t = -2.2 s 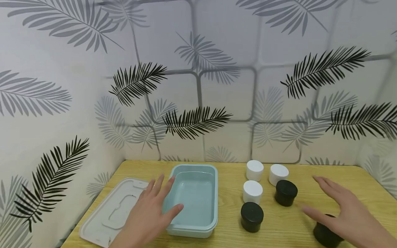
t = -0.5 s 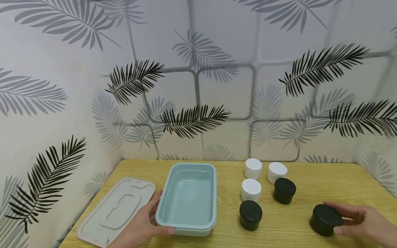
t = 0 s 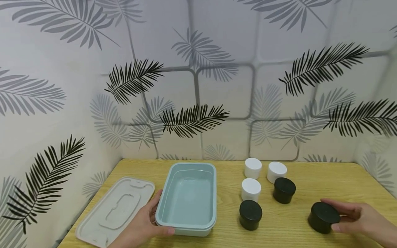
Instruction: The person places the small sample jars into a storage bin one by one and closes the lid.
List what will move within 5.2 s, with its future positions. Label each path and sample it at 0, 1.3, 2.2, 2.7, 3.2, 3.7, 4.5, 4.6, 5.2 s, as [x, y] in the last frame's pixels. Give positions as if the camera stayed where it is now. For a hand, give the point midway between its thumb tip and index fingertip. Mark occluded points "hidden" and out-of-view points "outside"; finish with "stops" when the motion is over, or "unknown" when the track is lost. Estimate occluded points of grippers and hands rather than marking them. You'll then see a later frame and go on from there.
black sample jar: [323, 217] [250, 170] [191, 172] [181, 177] [183, 178] [183, 179] [184, 182] stops
right hand: [313, 203] [249, 160] [193, 162] [183, 168] [184, 170] [184, 171] [189, 169] [191, 164] [243, 162]

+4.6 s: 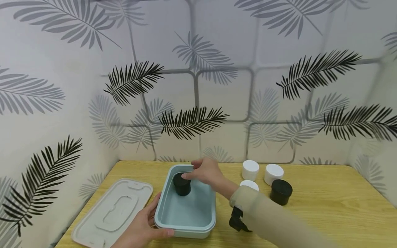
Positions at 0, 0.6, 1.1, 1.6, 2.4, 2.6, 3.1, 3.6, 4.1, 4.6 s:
black sample jar: [281, 192] [281, 192] [281, 192] [281, 192] [284, 193] [288, 195] stops
right hand: [190, 166] [242, 164] [277, 180] [282, 182] [281, 182] [284, 183] stops

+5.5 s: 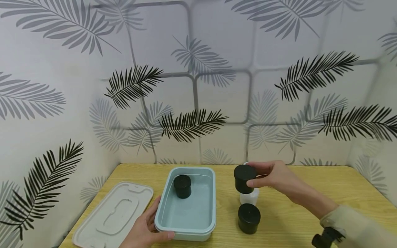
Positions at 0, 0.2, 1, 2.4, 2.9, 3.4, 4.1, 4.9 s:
black sample jar: [245, 179] [232, 179] [192, 186] [180, 197] [179, 200] stops
right hand: [243, 168] [231, 169] [194, 176] [182, 188] [182, 191] [184, 193] [208, 179] [253, 200]

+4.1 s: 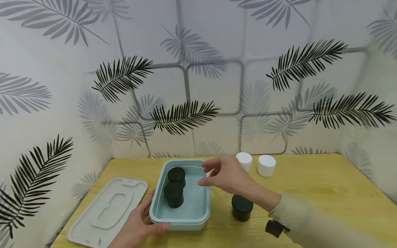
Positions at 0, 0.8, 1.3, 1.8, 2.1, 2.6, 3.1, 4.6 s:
black sample jar: [242, 207] [242, 207] [243, 205] [252, 204] [253, 204] [252, 204] [232, 189] [172, 205]
right hand: [201, 171] [246, 190] [241, 196] [250, 196] [252, 196] [250, 193] [231, 180] [176, 198]

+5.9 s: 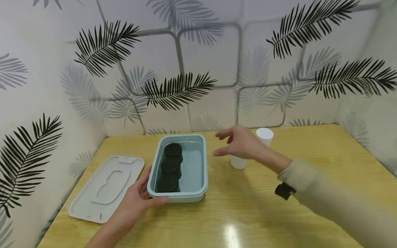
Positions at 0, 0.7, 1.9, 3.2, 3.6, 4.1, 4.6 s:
white sample jar: [238, 161] [239, 157] [248, 158] [209, 138] [196, 140] [190, 144] [190, 148]
right hand: [213, 145] [237, 151] [246, 152] [210, 134] [198, 134] [192, 139] [192, 142]

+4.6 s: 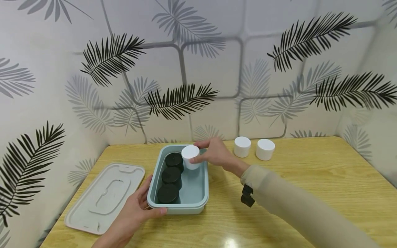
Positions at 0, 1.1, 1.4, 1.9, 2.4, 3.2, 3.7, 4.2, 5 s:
right hand: [193, 151] [193, 153] [194, 155] [195, 155] [195, 156] [215, 139] [255, 136] [259, 143] [266, 148]

